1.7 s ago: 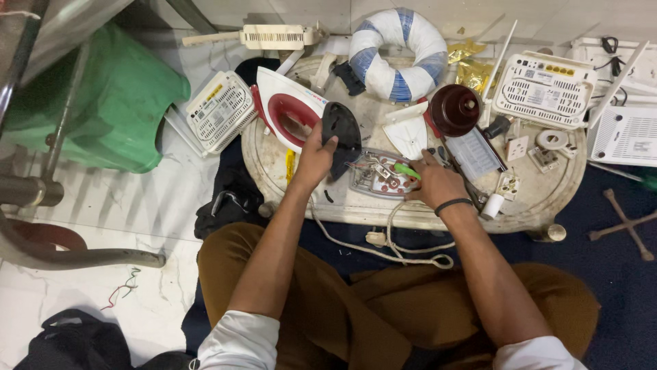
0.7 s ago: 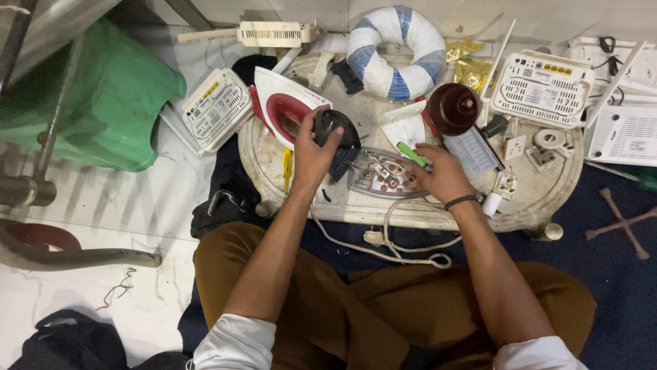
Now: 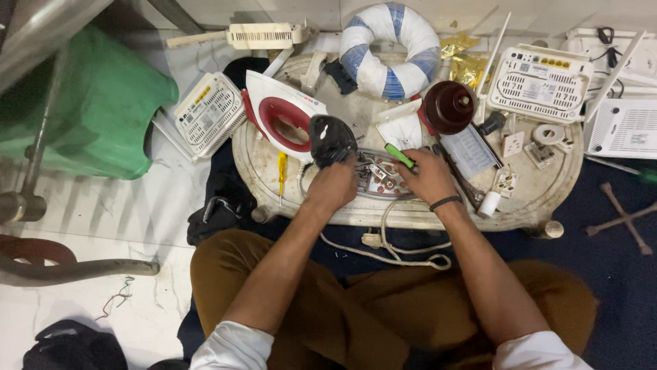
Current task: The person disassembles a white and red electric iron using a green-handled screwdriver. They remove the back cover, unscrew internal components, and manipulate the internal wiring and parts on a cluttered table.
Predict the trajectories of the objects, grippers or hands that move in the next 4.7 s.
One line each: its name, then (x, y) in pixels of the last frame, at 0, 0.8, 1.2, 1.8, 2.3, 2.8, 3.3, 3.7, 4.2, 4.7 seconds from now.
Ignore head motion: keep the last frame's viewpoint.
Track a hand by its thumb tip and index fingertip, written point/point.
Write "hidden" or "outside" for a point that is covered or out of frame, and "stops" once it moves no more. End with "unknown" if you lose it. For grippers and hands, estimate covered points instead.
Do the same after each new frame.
green-handled screwdriver: (401, 157) (406, 154) (374, 144) (382, 134) (448, 154) (476, 159) (426, 168) (421, 171) (416, 173) (407, 170)
black plastic iron cover: (332, 141) (330, 153) (339, 153) (343, 153) (335, 150) (326, 151) stops
metal iron soleplate with wiring: (380, 176) (383, 176) (382, 180) (387, 181) (397, 179) (395, 179) (386, 179) (384, 178) stops
left hand: (354, 178)/(350, 158) (362, 188)/(352, 158) (359, 187)/(353, 161) (360, 190)/(356, 164) (364, 186)/(369, 154) (365, 186)/(374, 162) (361, 186)/(365, 159) (363, 185)/(366, 161) (365, 185)/(369, 161) (389, 186)/(390, 172)
right hand: (396, 167)/(399, 156) (391, 161)/(398, 157) (367, 153)/(375, 151) (374, 140)/(381, 137) (432, 147)/(426, 146) (458, 147)/(437, 148) (401, 165)/(398, 167) (394, 171)/(395, 166) (389, 173)/(391, 167) (387, 171)/(383, 155)

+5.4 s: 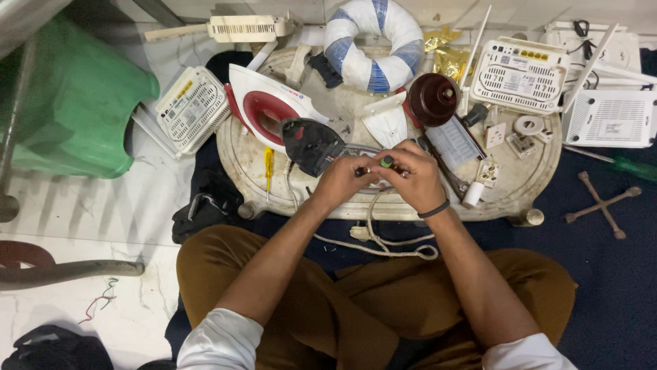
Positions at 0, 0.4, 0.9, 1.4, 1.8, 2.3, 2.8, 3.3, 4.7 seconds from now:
left hand: (378, 176)/(380, 167) (378, 176)/(383, 167) (361, 194)/(375, 157) stops
right hand: (375, 169)/(378, 157) (376, 168)/(378, 158) (381, 155)/(376, 148) (393, 144)/(393, 171) (395, 146)/(402, 176) (388, 153)/(402, 181) (386, 154)/(403, 179) (384, 150)/(396, 177) (385, 144)/(394, 173)

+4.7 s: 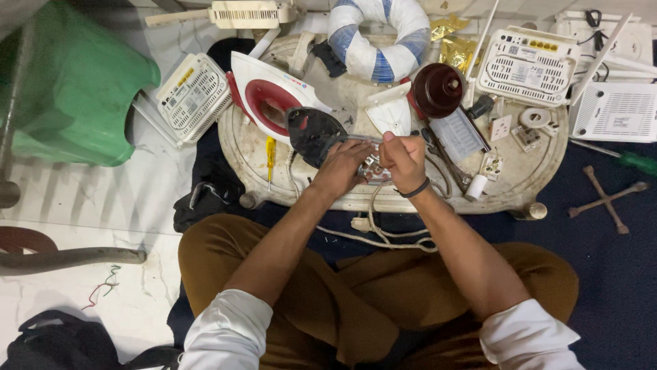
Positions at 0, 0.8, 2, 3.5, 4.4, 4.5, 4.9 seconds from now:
green-handled screwdriver: hidden hidden (377, 132) (371, 142) (394, 128) (392, 131) (388, 131)
yellow tester screwdriver: (271, 157) (271, 157) (271, 157) (310, 172) (361, 143) (361, 143) (373, 145)
metal iron soleplate with wiring: (373, 162) (374, 163) (359, 157) stops
left hand: (363, 183)/(374, 148) (363, 182)/(374, 146) (323, 177)/(310, 171) (309, 193)/(301, 196) (367, 166)/(375, 162) (365, 167)/(376, 161) (373, 164)/(383, 160)
right hand: (390, 135)/(399, 165) (380, 140)/(390, 169) (369, 138)/(364, 119) (362, 149)/(358, 133) (402, 133)/(402, 117) (397, 132)/(398, 116) (376, 141)/(370, 129)

